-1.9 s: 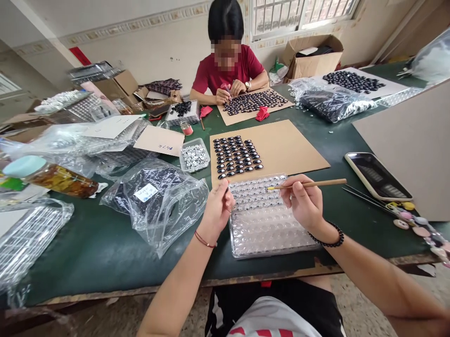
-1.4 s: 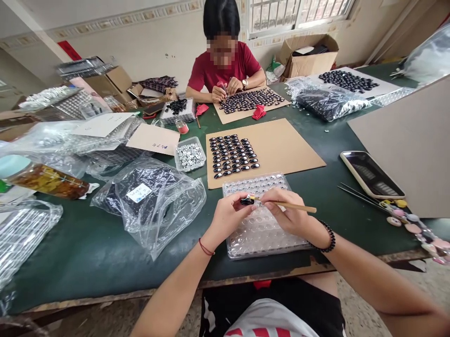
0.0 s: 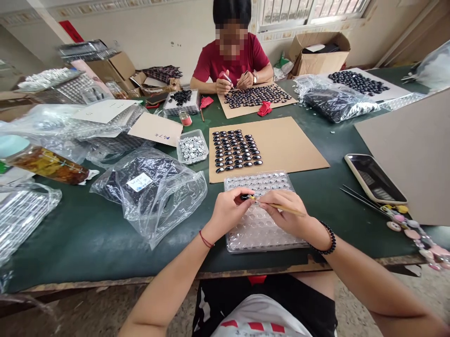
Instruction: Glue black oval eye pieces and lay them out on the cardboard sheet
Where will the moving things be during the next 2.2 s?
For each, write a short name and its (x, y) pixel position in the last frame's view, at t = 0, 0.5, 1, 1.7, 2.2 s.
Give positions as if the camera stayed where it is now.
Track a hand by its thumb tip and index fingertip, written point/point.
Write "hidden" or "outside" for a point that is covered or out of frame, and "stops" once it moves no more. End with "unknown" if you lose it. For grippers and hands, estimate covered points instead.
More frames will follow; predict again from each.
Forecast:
wooden picker stick with yellow tip: (280, 207) (273, 178) (269, 181) stops
black oval eye piece: (246, 197) (250, 198) (255, 201) (255, 196) (255, 195)
right hand: (263, 205)/(260, 207) (270, 185)/(271, 196) (260, 200)/(257, 195) (259, 196)/(259, 193) (259, 195)/(259, 193)

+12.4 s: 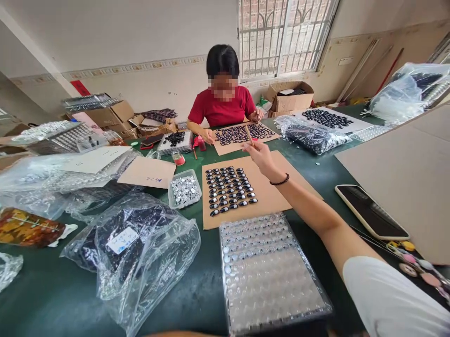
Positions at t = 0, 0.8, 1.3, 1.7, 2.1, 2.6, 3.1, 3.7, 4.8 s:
wooden picker stick with yellow tip: (249, 135) (243, 265) (249, 266) (273, 235) (267, 260) (282, 239) (289, 251) (283, 238) (278, 262)
small silver rhinestone: hidden hidden hidden hidden hidden (244, 256) (249, 258) (249, 264) (248, 251)
right hand: (247, 142)/(243, 146) (232, 282)/(234, 288) (232, 286)/(230, 284) (259, 241)/(257, 242) (258, 270)/(256, 266) (264, 245)/(263, 249) (268, 255)/(266, 260) (273, 238)/(270, 251) (263, 263)/(259, 265)

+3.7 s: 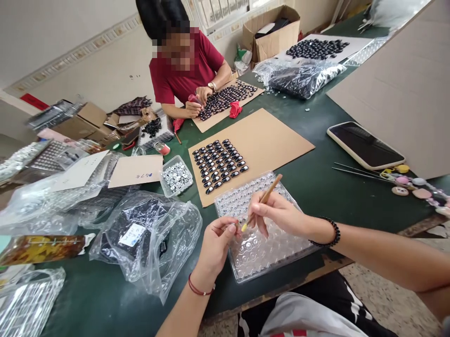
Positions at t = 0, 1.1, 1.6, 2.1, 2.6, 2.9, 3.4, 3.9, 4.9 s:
wooden picker stick with yellow tip: (262, 201) (264, 223) (263, 225) (266, 210) (276, 226) (275, 240) (274, 247) (271, 244) (284, 198)
black oval eye piece: hidden hidden hidden hidden hidden hidden (169, 232) (172, 230) (230, 215)
small silver rhinestone: (238, 231) (237, 220) (237, 221) (237, 224) (237, 228) (238, 240) (240, 245) (242, 243) (242, 209)
left hand: (234, 224)/(234, 221) (240, 222)/(240, 215) (242, 224)/(239, 213) (243, 227)/(241, 218) (173, 196)/(182, 189) (181, 235)/(184, 228) (170, 233)/(169, 231) (178, 230)/(177, 227) (241, 212)/(243, 211)
right hand: (252, 204)/(253, 216) (249, 228)/(247, 230) (249, 228)/(246, 229) (250, 215)/(250, 222) (259, 230)/(257, 237) (258, 240)/(257, 248) (258, 248)/(257, 256) (259, 250)/(258, 256) (265, 205)/(260, 210)

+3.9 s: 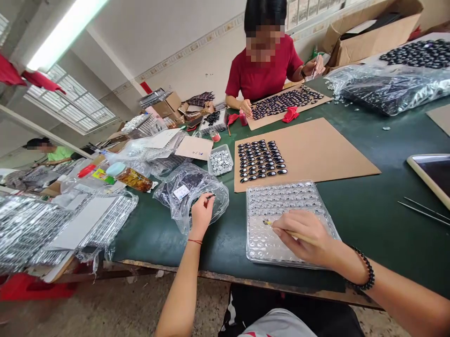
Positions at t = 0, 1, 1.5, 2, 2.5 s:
wooden picker stick with yellow tip: (292, 233) (319, 200) (306, 215) (302, 218) (297, 227)
black oval eye piece: (210, 197) (260, 201) (269, 209) (269, 210) (265, 207)
small silver rhinestone: (266, 222) (274, 196) (273, 205) (273, 207) hidden
left hand: (214, 198)/(213, 196) (271, 202)/(272, 203) (277, 213)/(276, 206) (277, 214)/(278, 206) (271, 204)/(277, 205)
right hand: (279, 233)/(277, 237) (298, 200)/(291, 203) (287, 209)/(284, 214) (284, 212)/(281, 216) (279, 218)/(279, 219)

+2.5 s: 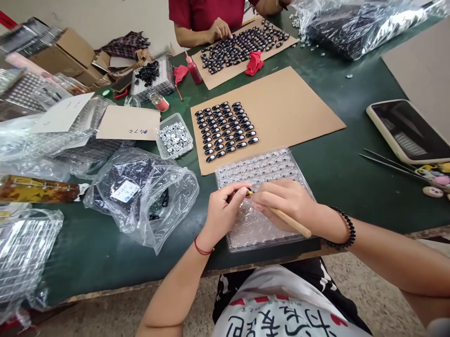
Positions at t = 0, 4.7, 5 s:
wooden picker stick with yellow tip: (278, 213) (300, 157) (300, 160)
clear plastic bag of black pieces: (141, 195) (154, 200) (139, 198)
left hand: (245, 189)/(251, 187) (112, 173)/(104, 166) (199, 213)/(199, 204)
right hand: (257, 206)/(256, 207) (295, 162)/(289, 156) (295, 163)/(288, 157)

